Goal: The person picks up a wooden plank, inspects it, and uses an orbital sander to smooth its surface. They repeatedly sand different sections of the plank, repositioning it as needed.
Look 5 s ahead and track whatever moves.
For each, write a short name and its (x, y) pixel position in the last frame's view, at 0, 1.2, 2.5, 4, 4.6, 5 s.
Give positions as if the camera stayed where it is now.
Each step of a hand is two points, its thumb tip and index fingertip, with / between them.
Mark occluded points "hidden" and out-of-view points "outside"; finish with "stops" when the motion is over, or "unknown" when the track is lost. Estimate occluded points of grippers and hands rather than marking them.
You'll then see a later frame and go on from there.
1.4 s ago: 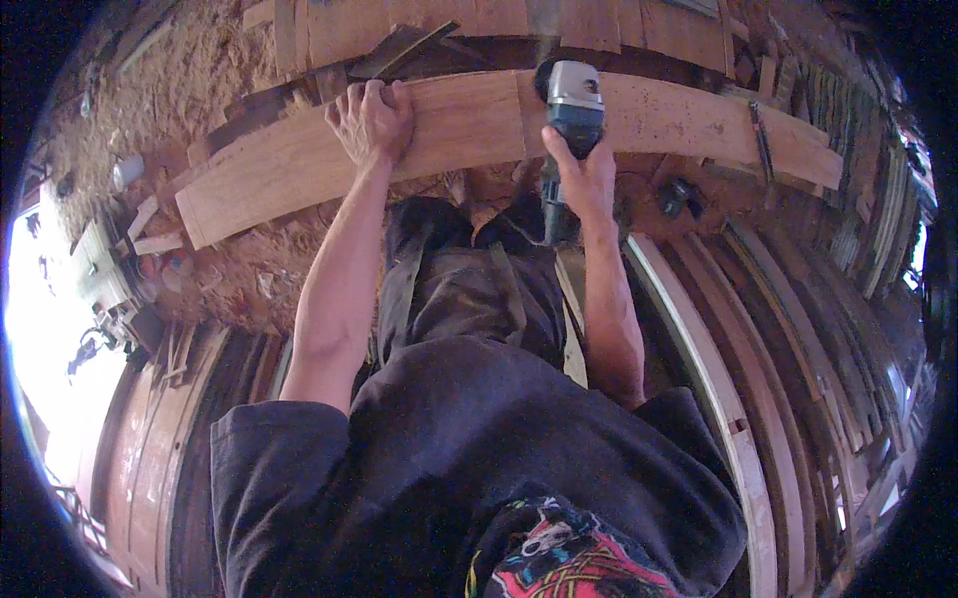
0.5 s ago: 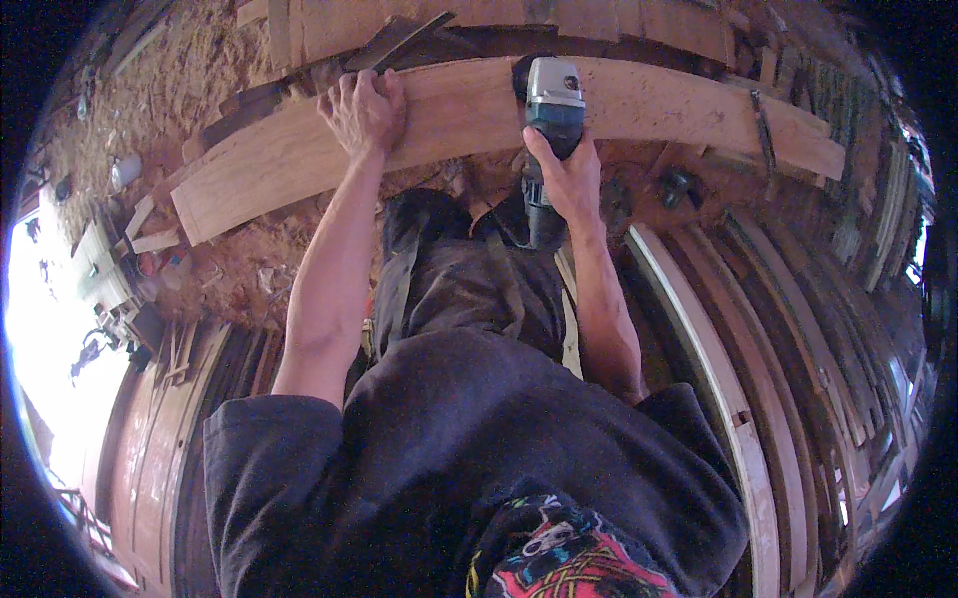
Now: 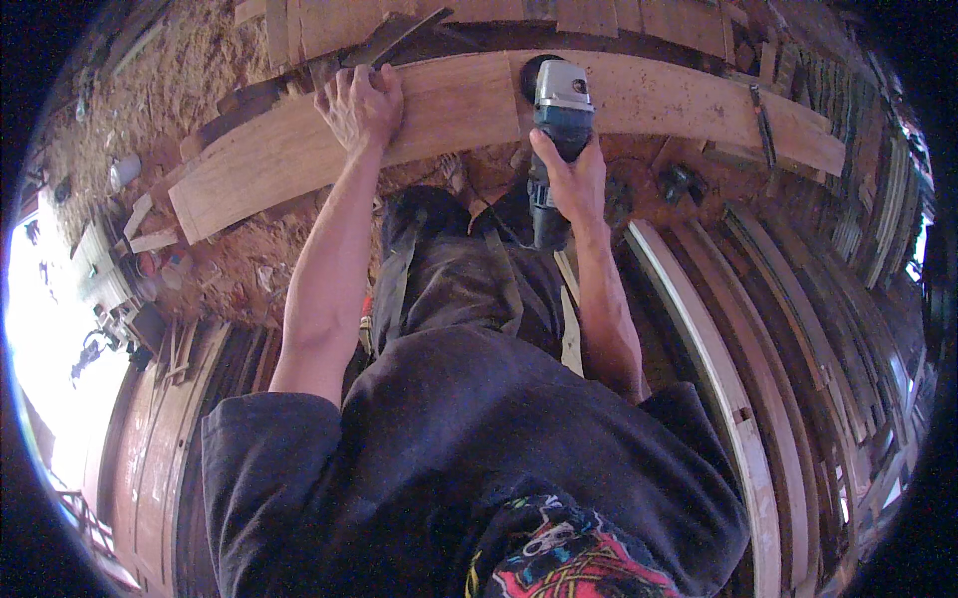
teal and silver power sander: (558, 138) (553, 167) (551, 172) (550, 178) (548, 142) (547, 107)
right hand: (530, 136)/(557, 134) (531, 168)/(560, 160) (528, 176)/(557, 165) (525, 184)/(554, 173) (523, 145)/(549, 138) (519, 105)/(534, 107)

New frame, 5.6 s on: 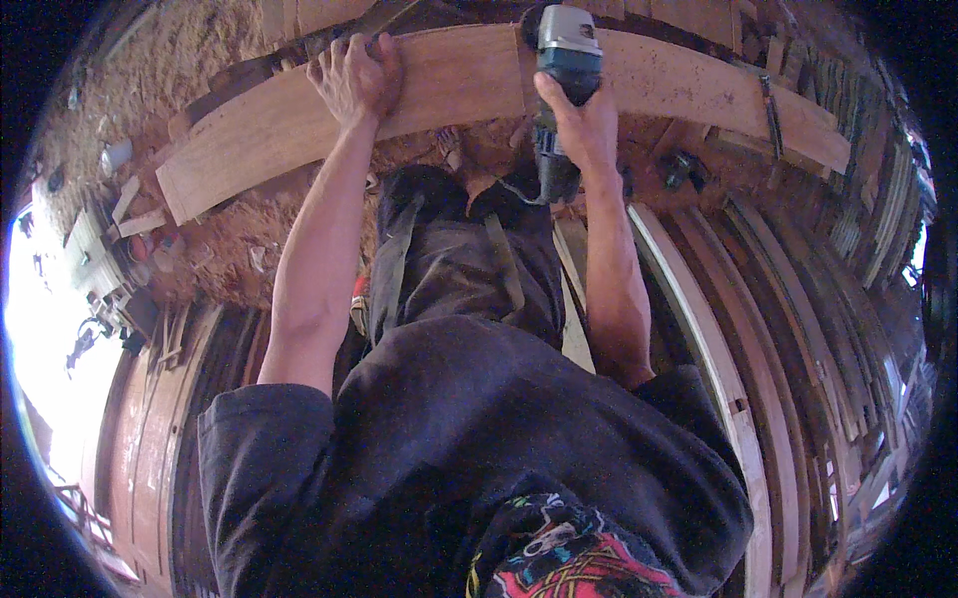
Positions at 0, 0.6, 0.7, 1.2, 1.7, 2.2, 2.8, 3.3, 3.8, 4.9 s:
teal and silver power sander: (566, 87) (578, 101) (566, 107) (568, 115) (577, 123) (558, 139) (559, 152) (560, 154) (562, 125) (651, 124)
short wooden plank with notched end: (332, 111) (333, 112) (334, 111) (334, 111) (337, 112) (338, 112) (338, 111) (336, 112) (335, 111) (348, 100)
left hand: (386, 38)/(364, 38) (387, 37)/(364, 38) (387, 38)/(364, 39) (384, 37)/(362, 37) (384, 36)/(361, 40) (384, 36)/(359, 38) (382, 34)/(359, 38) (379, 36)/(357, 38) (383, 37)/(360, 39) (502, 100)/(490, 69)
right hand: (539, 82)/(559, 82) (549, 94)/(566, 98) (543, 102)/(563, 102) (547, 111)/(565, 110) (548, 121)/(569, 119) (535, 138)/(563, 130) (533, 157)/(561, 148) (532, 158)/(562, 150) (537, 122)/(560, 118) (671, 101)/(653, 101)

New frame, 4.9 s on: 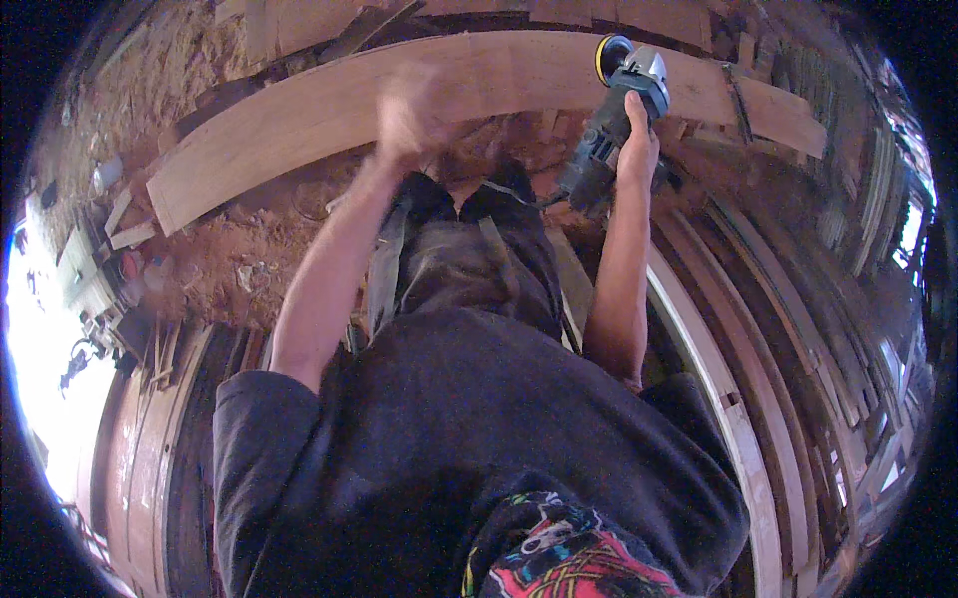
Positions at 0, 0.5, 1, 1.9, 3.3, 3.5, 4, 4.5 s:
teal and silver power sander: (614, 120) (645, 113) (694, 181) (694, 225) (714, 158) stops
short wooden plank with notched end: (323, 109) (323, 109) (323, 109) (294, 118) (353, 94) (354, 93) (341, 99) (333, 105)
left hand: (466, 105)/(454, 77) (605, 208)/(615, 142) (333, 166)/(310, 95) (309, 132)/(288, 97) (503, 100)/(504, 96) (493, 94)/(494, 91) (491, 95)/(489, 82) (398, 110)/(383, 68)
right hand: (631, 94)/(615, 98) (668, 94)/(633, 100) (723, 165)/(691, 159) (729, 220)/(695, 205) (743, 142)/(708, 140) (741, 139)/(707, 138) (740, 138)/(704, 136) (736, 146)/(702, 144)

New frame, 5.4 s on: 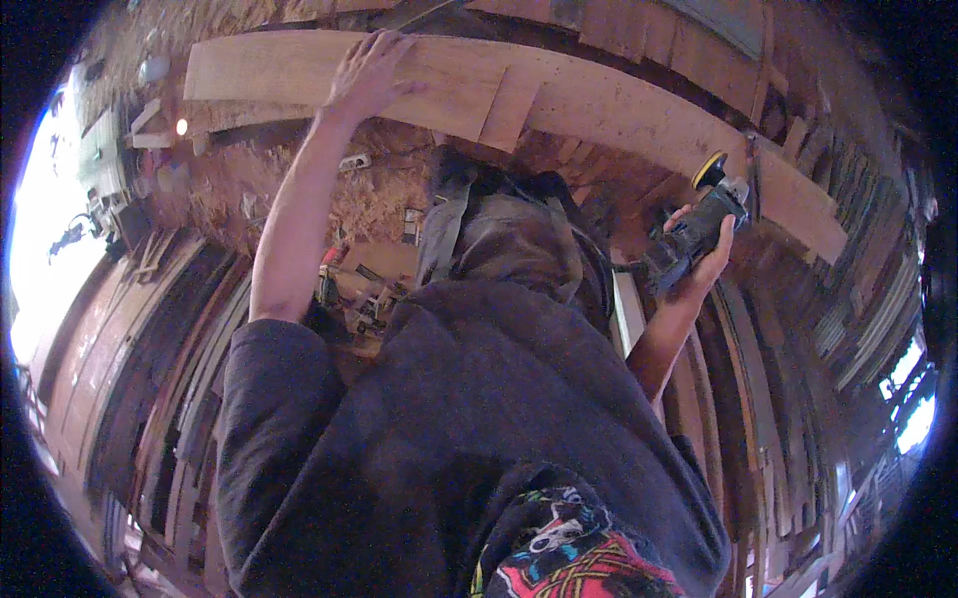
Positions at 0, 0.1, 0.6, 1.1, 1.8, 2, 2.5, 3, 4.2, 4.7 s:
teal and silver power sander: (700, 227) (696, 220) (667, 164) (657, 165) (650, 126) (610, 103) (581, 157) (570, 151) (574, 161) (572, 153)
short wooden plank with notched end: (367, 75) (426, 144) stops
left hand: (418, 83)/(412, 42) (467, 109)/(463, 59) (619, 261)/(654, 216) (637, 277)/(652, 230) (690, 221)/(642, 161) (631, 163)/(609, 143) (599, 197)/(604, 167) (585, 192)/(602, 161) (589, 199)/(602, 165) (587, 187)/(605, 159)
right hand: (731, 218)/(696, 205) (728, 204)/(691, 193) (694, 141)/(662, 133) (680, 121)/(642, 135) (635, 95)/(625, 106) (606, 130)/(602, 109) (583, 195)/(580, 158) (573, 188)/(569, 152) (576, 195)/(574, 159) (571, 186)/(571, 154)

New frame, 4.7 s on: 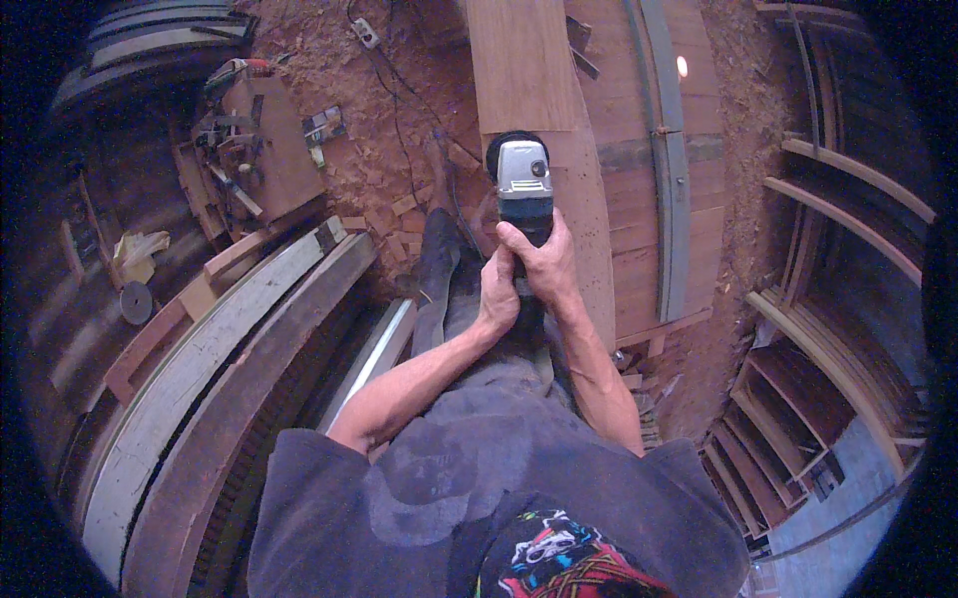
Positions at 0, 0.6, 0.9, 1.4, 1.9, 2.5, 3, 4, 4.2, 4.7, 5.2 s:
teal and silver power sander: (524, 212) (537, 210) (543, 210) (548, 210) (553, 210) (581, 211) (499, 218) (500, 215) (505, 215) (505, 213) (512, 212)
left hand: (502, 244)/(528, 245) (514, 240)/(539, 237) (517, 236)/(547, 234) (523, 238)/(549, 239) (528, 238)/(553, 240) (549, 240)/(570, 246) (474, 253)/(504, 243) (473, 248)/(505, 241) (475, 247)/(509, 244) (479, 245)/(513, 249) (484, 243)/(515, 246)
right hand: (500, 229)/(522, 212) (513, 223)/(532, 211) (520, 220)/(535, 209) (524, 220)/(539, 205) (532, 218)/(549, 204) (556, 222)/(571, 211) (473, 237)/(499, 220) (473, 231)/(495, 217) (475, 231)/(499, 216) (476, 228)/(498, 209) (488, 222)/(508, 211)

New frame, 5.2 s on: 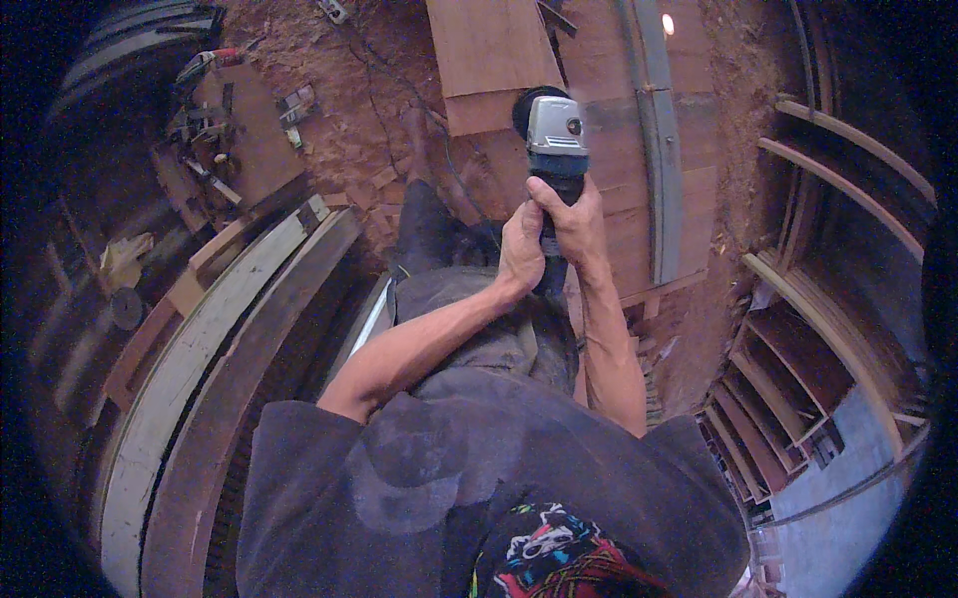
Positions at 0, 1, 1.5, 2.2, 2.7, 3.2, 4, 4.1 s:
teal and silver power sander: (555, 170) (595, 173) (508, 182) (504, 178) (504, 179) (511, 177) (522, 176) (522, 177)
left hand: (529, 204)/(553, 207) (563, 201)/(574, 211) (480, 217)/(511, 213) (477, 217)/(508, 210) (477, 217)/(509, 210) (481, 214)/(516, 204) (490, 211)/(525, 211) (492, 210)/(526, 212)
right hand: (533, 181)/(549, 170) (568, 178)/(579, 169) (482, 201)/(505, 184) (480, 197)/(505, 180) (480, 197)/(503, 181) (483, 196)/(507, 179) (491, 190)/(511, 172) (494, 187)/(517, 167)

